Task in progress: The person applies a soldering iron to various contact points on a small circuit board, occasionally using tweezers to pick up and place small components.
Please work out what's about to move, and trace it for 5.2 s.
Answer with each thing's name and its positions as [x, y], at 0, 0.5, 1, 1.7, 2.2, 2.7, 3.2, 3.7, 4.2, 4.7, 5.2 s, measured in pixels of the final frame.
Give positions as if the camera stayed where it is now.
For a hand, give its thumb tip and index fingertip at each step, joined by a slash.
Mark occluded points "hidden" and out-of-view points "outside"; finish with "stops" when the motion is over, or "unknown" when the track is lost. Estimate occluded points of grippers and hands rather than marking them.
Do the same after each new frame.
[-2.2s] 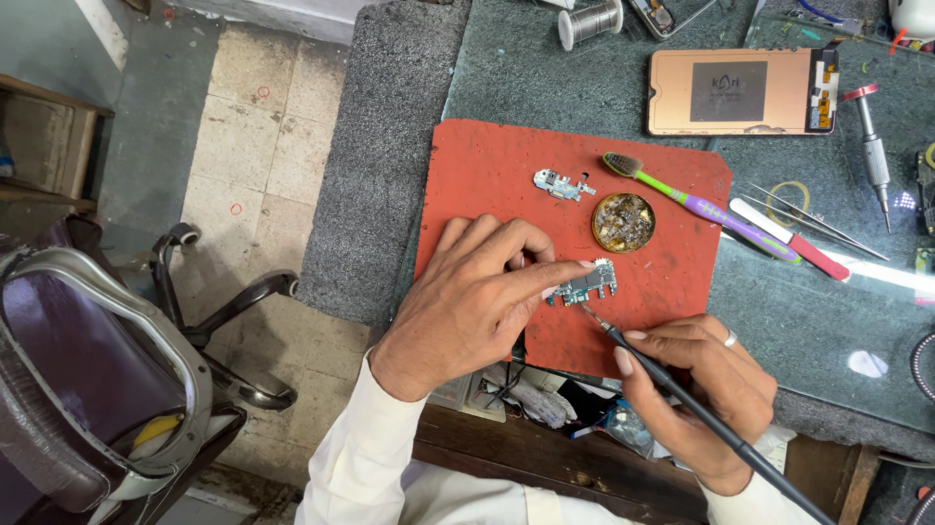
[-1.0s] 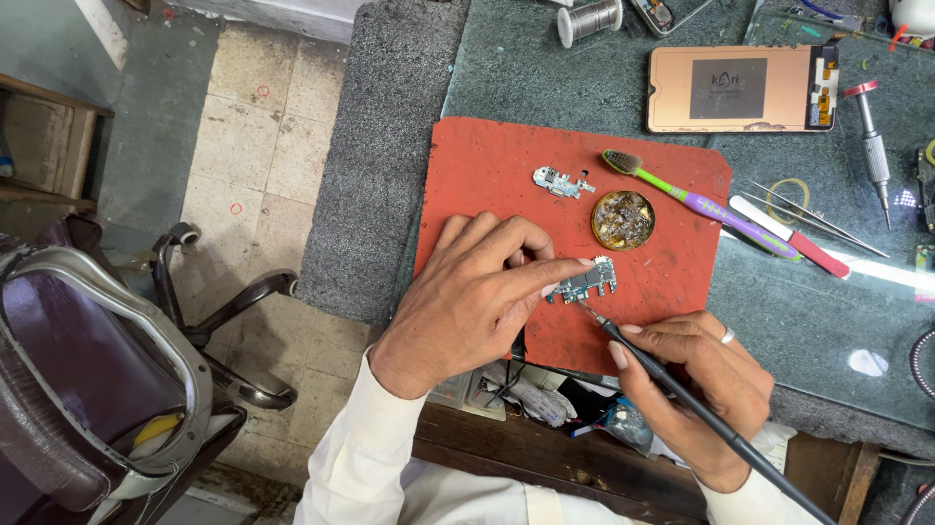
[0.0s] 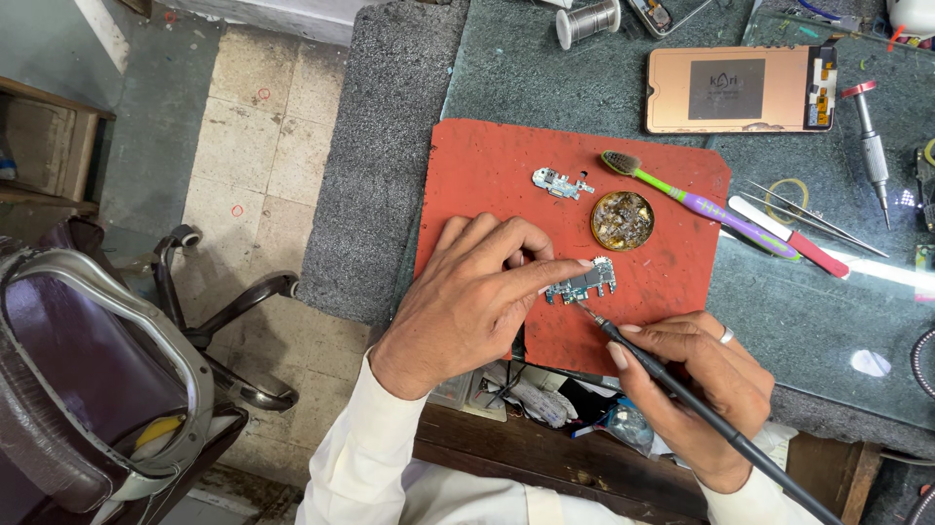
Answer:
black soldering iron: [691, 401] [692, 402] [693, 402] [694, 402] [693, 401] [693, 401] [693, 400] [692, 400] [729, 394] [712, 359] [708, 355]
right hand: [617, 345]/[638, 335] [619, 346]/[640, 335] [619, 346]/[641, 335] [621, 346]/[644, 336] [619, 345]/[641, 334] [621, 345]/[643, 336] [618, 343]/[641, 334] [618, 343]/[640, 333] [671, 322]/[695, 329] [662, 303]/[672, 293] [660, 302]/[673, 289]

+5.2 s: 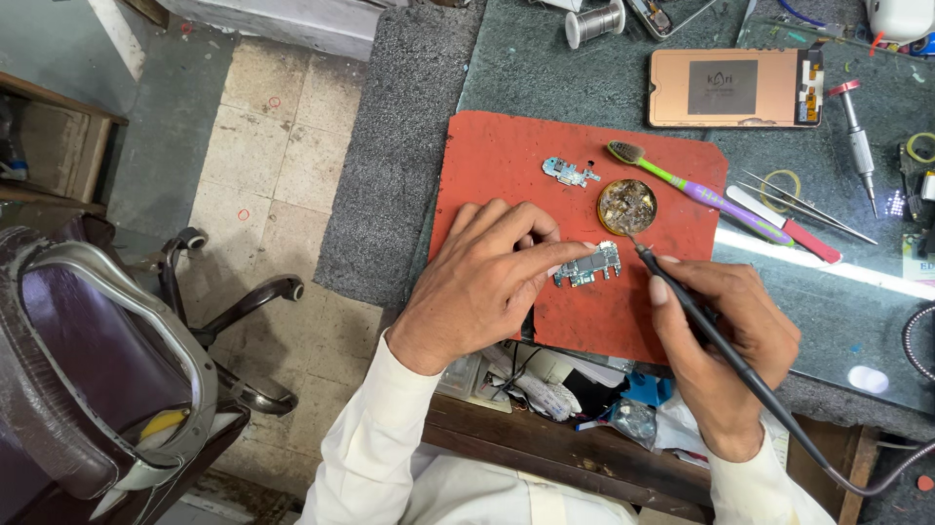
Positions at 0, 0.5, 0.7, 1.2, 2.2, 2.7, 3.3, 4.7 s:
black soldering iron: [709, 331] [687, 373] stops
right hand: [662, 283]/[674, 270] [632, 333]/[641, 321] stops

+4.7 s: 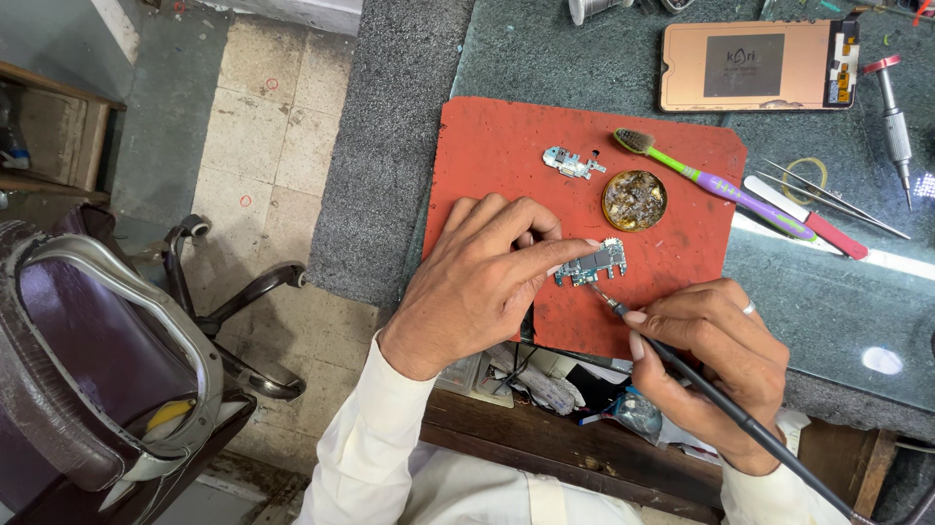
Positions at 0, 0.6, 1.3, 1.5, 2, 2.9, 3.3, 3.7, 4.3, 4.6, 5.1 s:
left hand: [543, 272]/[592, 248] [542, 272]/[591, 248] [544, 270]/[588, 246] [546, 268]/[589, 244] [563, 275]/[594, 229] [568, 286]/[596, 230] stops

